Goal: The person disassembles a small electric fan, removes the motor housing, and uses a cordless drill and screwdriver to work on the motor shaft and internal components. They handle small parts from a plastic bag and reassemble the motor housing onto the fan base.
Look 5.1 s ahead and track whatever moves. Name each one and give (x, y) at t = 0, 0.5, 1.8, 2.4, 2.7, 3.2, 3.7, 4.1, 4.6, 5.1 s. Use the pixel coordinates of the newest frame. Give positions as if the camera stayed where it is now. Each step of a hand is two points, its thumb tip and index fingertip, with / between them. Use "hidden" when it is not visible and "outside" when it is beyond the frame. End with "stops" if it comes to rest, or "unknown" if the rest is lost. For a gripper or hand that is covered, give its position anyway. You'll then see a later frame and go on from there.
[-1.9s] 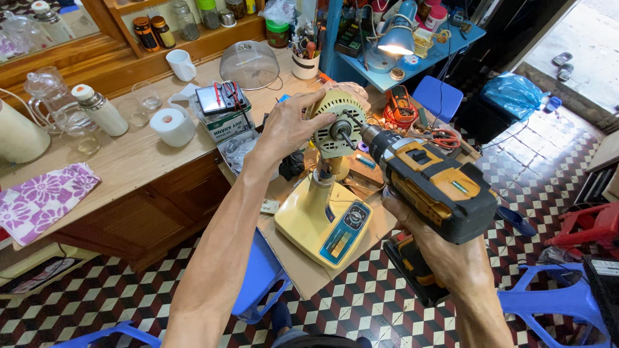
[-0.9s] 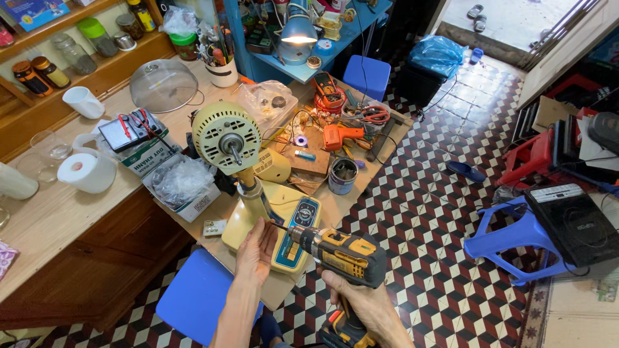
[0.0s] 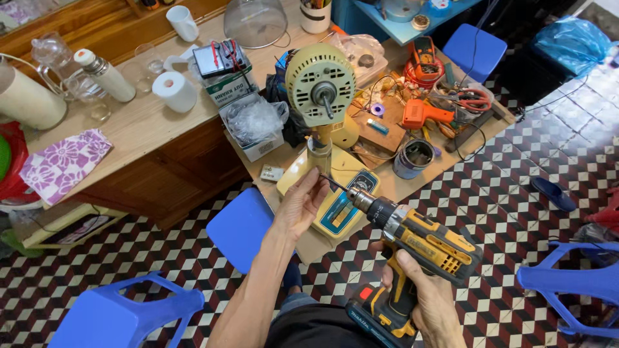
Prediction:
yellow and black cordless drill: (426, 244) (423, 240) (384, 231) (383, 228) (385, 227) (383, 231) (391, 237) hidden hidden hidden
left hand: (312, 173)/(320, 170) (310, 171)/(318, 164) (312, 127)/(319, 125) (311, 125)/(319, 124) (273, 110)/(280, 108) (296, 76)/(289, 54) (305, 84)/(294, 59) stops
right hand: (400, 253)/(393, 239) (393, 252)/(388, 238) (352, 247)/(361, 229) (349, 244)/(359, 227) (348, 244)/(361, 229) (340, 240)/(356, 225) (348, 241)/(361, 231) unknown

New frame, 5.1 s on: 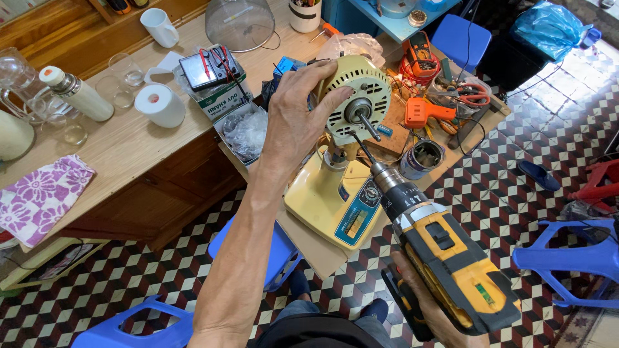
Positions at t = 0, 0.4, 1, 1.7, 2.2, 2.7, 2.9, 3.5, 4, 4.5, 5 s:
yellow and black cordless drill: hidden hidden hidden (530, 225) (491, 156) (455, 116) (452, 132) (463, 99) (455, 57) (439, 58) (420, 65)
small metal shaft collar: hidden hidden hidden (345, 55) (345, 55) (345, 55) (338, 59) (367, 33) (402, 19) (405, 37) (388, 66)
left hand: (349, 96)/(334, 67) (351, 98)/(336, 67) (349, 99)/(334, 69) (378, 197)/(376, 194) (402, 117)/(399, 122) (343, 61)/(338, 55) (341, 65)/(334, 60) (360, 38)/(354, 38) (394, 31)/(385, 27) (395, 54)/(387, 42) (377, 85)/(365, 67)

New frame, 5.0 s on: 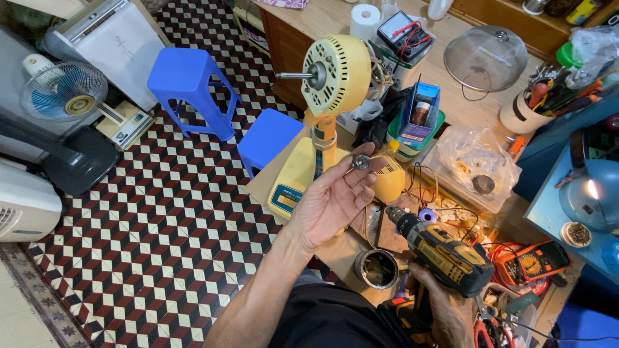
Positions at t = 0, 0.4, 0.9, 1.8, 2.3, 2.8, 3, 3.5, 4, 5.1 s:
yellow and black cordless drill: (447, 256) (424, 241) (419, 239) (413, 236) (413, 234) (404, 230) (402, 231) (412, 227) (401, 224) (400, 229)
small metal shaft collar: (361, 162) (325, 143) (314, 141) (299, 135) (294, 131) (273, 118) (257, 89) (267, 66) (265, 65) (273, 76)
left hand: (343, 162)/(368, 148) (311, 144)/(333, 130) (305, 147)/(315, 130) (290, 138)/(300, 135) (301, 145)/(298, 120) (277, 128)/(282, 110) (266, 103)/(263, 81) (280, 79)/(279, 54) (278, 79)/(278, 57) (282, 88)/(280, 70)
right hand: (412, 264)/(412, 256) (392, 252)/(393, 243) (388, 251)/(386, 240) (382, 249)/(382, 239) (384, 248)/(385, 238) (376, 245)/(378, 235) (376, 247)/(380, 234) (385, 242)/(391, 224) (376, 242)/(383, 225) (376, 244)/(381, 231)

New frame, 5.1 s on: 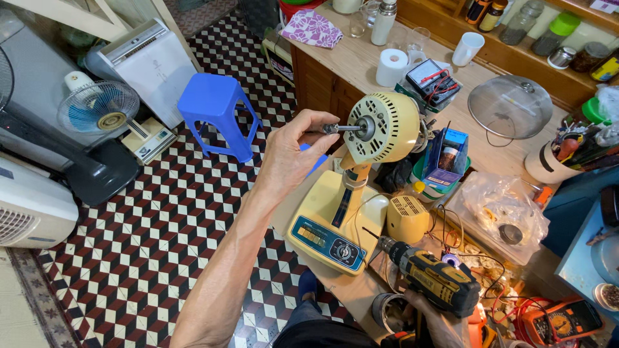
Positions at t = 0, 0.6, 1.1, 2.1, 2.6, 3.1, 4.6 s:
yellow and black cordless drill: (433, 279) (435, 282) (435, 282) (436, 275) (439, 277) (440, 278) (426, 239)
small metal shaft collar: (330, 129) (323, 130) (331, 127) (332, 127) (337, 130) (339, 133) (346, 135)
left hand: (335, 138)/(334, 121) (336, 135)/(337, 122) (338, 138)/(338, 116) (339, 137)/(341, 118) (342, 142)/(344, 123) (353, 144)/(354, 123) (330, 142)/(327, 133)
right hand: (408, 294)/(413, 279) (412, 299)/(412, 285) (411, 297)/(414, 282) (414, 291)/(419, 275) (412, 293)/(414, 283) (412, 296)/(412, 289) (399, 259)/(395, 254)

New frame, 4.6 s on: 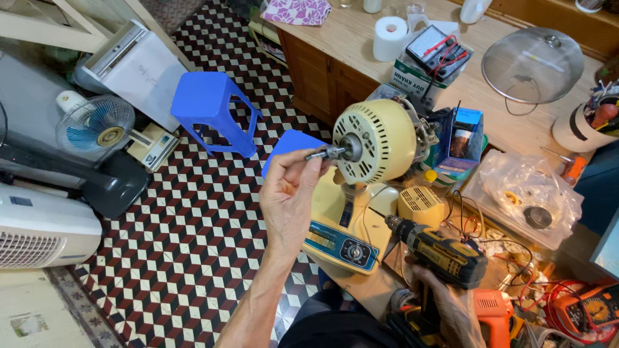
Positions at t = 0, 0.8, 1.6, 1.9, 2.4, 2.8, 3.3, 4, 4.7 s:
yellow and black cordless drill: (441, 254) outside outside outside outside (553, 317) stops
small metal shaft collar: (333, 152) hidden hidden hidden (314, 147) (316, 143) (320, 137) (328, 135) (318, 137)
left hand: (314, 163)/(310, 152) (275, 192)/(289, 181) (272, 192)/(290, 177) (286, 195)/(298, 177) (300, 158)/(302, 147) (303, 150)/(303, 141) (308, 144)/(311, 136) (308, 143)/(312, 135) (321, 154)/(318, 126)
right hand: (414, 266)/(409, 259) outside outside outside (527, 270)/(531, 267) (358, 206)/(358, 192) (327, 154)/(337, 123) (333, 150)/(336, 122) (331, 154)/(339, 115)

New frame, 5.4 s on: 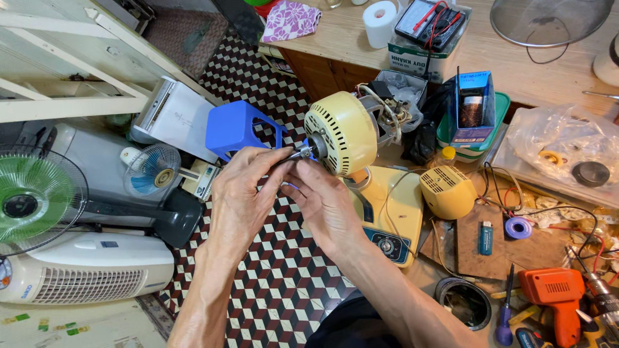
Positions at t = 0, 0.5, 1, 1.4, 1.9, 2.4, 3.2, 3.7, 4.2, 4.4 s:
purple-handled screwdriver: (505, 314) (505, 314) (505, 314) (505, 314) (505, 314) (505, 314) (517, 319) (516, 332) (548, 273) (506, 268)
left hand: (284, 168)/(284, 147) (281, 170)/(288, 148) (280, 173)/(289, 150) (279, 176)/(292, 151) (281, 175)/(295, 147) (280, 187)/(271, 149) (422, 245)/(456, 268) (423, 234)/(454, 252) (492, 251)/(502, 236) (501, 244)/(514, 223)
right hand: (304, 168)/(295, 160) (302, 163)/(295, 157) (300, 166)/(293, 162) (302, 164)/(293, 160) (306, 163)/(295, 157) (322, 190)/(305, 178) (514, 324)/(522, 328) (512, 297)/(523, 292) (558, 257)/(566, 252) (522, 265)/(522, 243)

